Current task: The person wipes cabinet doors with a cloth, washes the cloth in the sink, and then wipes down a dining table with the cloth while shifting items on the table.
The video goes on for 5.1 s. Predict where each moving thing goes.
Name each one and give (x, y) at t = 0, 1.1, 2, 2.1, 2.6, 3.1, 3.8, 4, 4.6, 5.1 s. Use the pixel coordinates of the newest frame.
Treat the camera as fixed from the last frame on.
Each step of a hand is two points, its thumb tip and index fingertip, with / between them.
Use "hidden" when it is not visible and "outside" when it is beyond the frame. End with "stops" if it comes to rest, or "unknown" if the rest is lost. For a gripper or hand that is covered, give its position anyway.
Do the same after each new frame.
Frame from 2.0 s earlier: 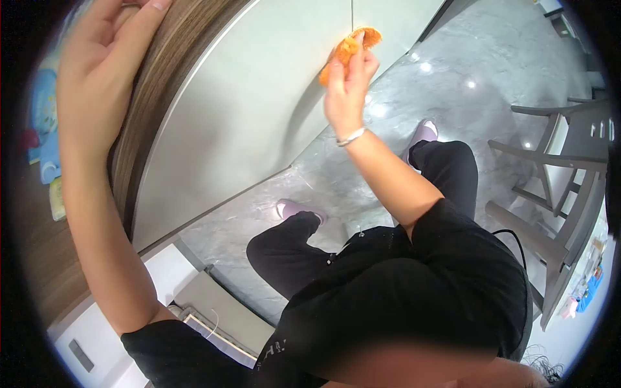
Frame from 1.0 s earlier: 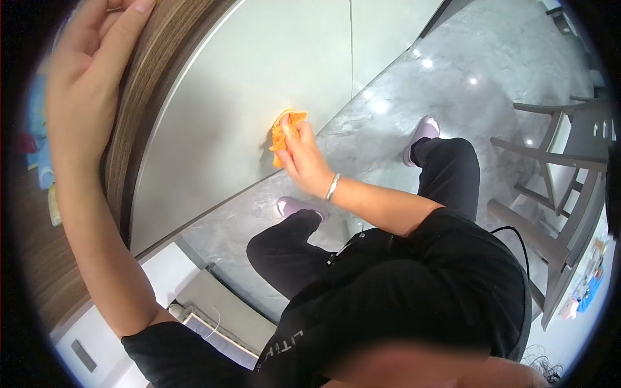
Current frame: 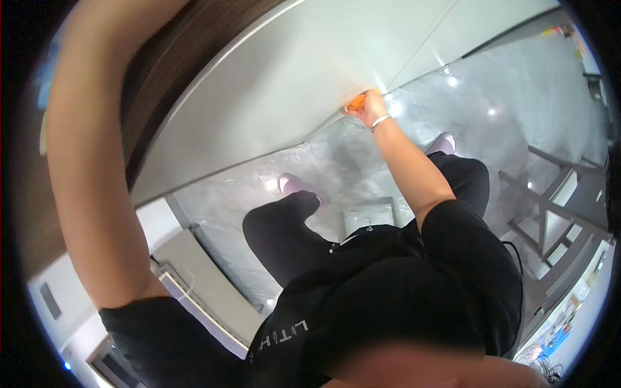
orange cloth: (356, 103) (311, 131) (193, 169) (193, 162) (292, 90) (396, 44) (461, 22) (433, 56) (480, 29) (375, 100)
right hand: (363, 89)/(353, 88) (325, 132)/(313, 132) (211, 193)/(181, 201) (197, 195)/(170, 204) unknown

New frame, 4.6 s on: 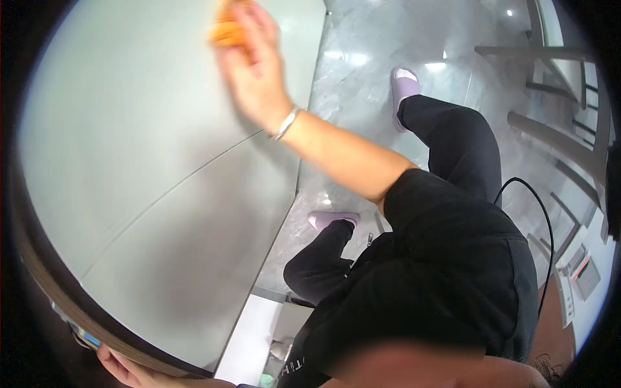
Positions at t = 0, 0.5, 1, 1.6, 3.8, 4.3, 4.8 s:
orange cloth: (227, 27) (303, 121) outside outside (320, 16) (322, 25) (323, 34)
left hand: (109, 351)/(107, 339) (113, 344)/(112, 338) (113, 338)/(110, 331) (114, 348)/(107, 337) (101, 307)/(103, 303) unknown
right hand: (238, 53)/(239, 17) (301, 113)/(298, 110) outside outside (322, 14)/(322, 14) unknown

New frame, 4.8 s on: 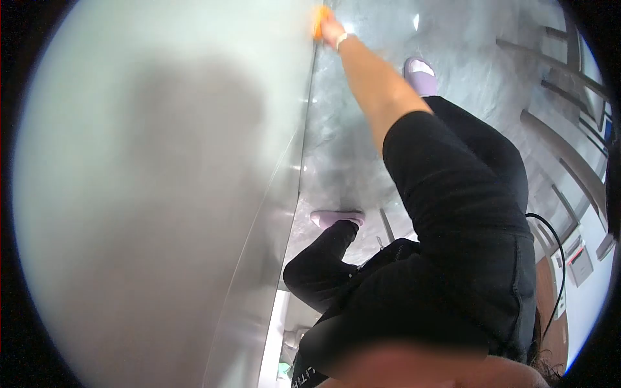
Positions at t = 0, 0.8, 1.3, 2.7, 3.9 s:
orange cloth: (320, 21) (268, 211) (249, 387) (339, 359) outside
left hand: outside outside outside (330, 368)/(326, 357) outside

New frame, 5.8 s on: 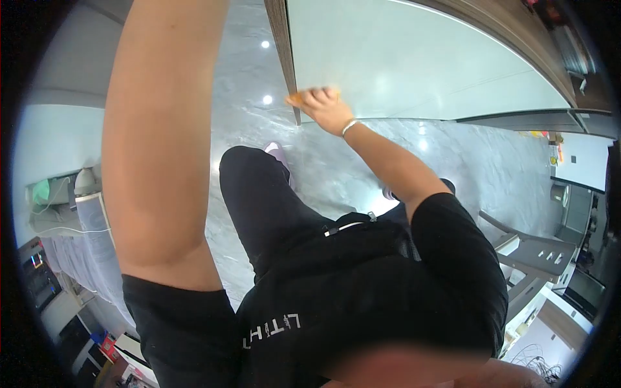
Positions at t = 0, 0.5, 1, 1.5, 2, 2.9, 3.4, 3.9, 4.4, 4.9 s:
orange cloth: hidden hidden hidden (315, 117) (371, 74) (365, 71) (482, 102) (426, 75) (551, 131) (511, 128)

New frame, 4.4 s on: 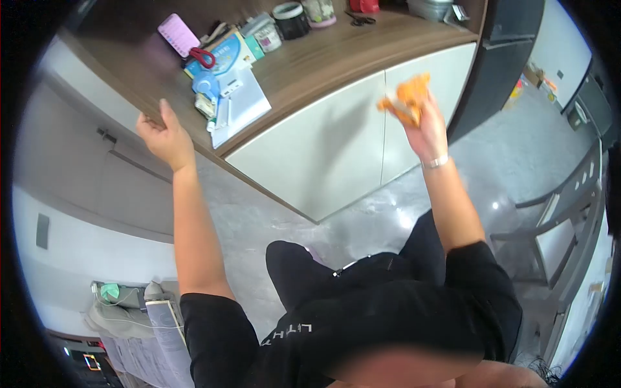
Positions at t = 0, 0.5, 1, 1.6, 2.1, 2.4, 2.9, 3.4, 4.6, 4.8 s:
orange cloth: (408, 99) (412, 125) (503, 112) (519, 103) (559, 106) (553, 88) (586, 85) hidden hidden hidden
phone with red strap: (179, 35) (179, 34) hidden hidden (202, 11) (423, 23) (541, 50) (567, 58) hidden hidden
left hand: (163, 106)/(151, 109) (216, 34)/(198, 38) (195, 32)/(173, 47) (180, 46)/(174, 55) outside (461, 10)/(441, 10) (543, 51)/(543, 56) (569, 56)/(570, 61) unknown
right hand: (418, 93)/(412, 82) (420, 124)/(412, 112) (509, 111)/(503, 101) (526, 102)/(520, 93) (564, 107)/(557, 95) (558, 90)/(554, 82) (590, 90)/(590, 86) unknown

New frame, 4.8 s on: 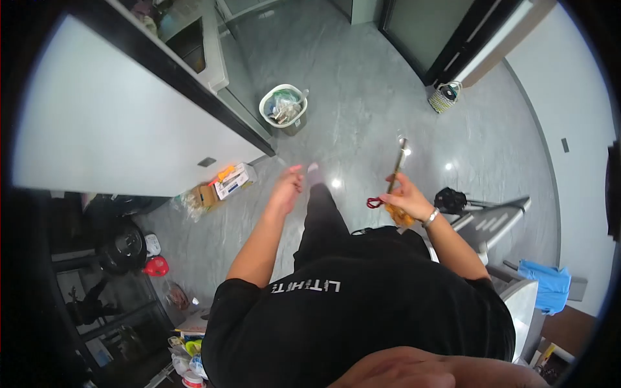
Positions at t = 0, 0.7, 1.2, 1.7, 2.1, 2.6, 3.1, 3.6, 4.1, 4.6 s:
orange cloth: (399, 213) (349, 92) (346, 82) (410, 51) (528, 18) (520, 22) (444, 26) outside outside outside
phone with red strap: (397, 167) (358, 77) (347, 69) (348, 51) (354, 47) (372, 53) (312, 24) (266, 5) (194, 8) (114, 43)
left hand: (299, 177)/(300, 164) (270, 95)/(273, 99) (318, 79)/(321, 79) (351, 50)/(352, 54) (362, 51)/(361, 57) (378, 47)/(375, 60) (322, 21)/(317, 29) outside/(260, 10) (200, 2)/(191, 13) (119, 37)/(110, 50)
right hand: (382, 198)/(386, 182) (345, 86)/(351, 88) (334, 76)/(342, 80) (400, 40)/(401, 41) (534, 14)/(531, 10) (525, 18)/(523, 15) (450, 21)/(444, 21) outside outside outside

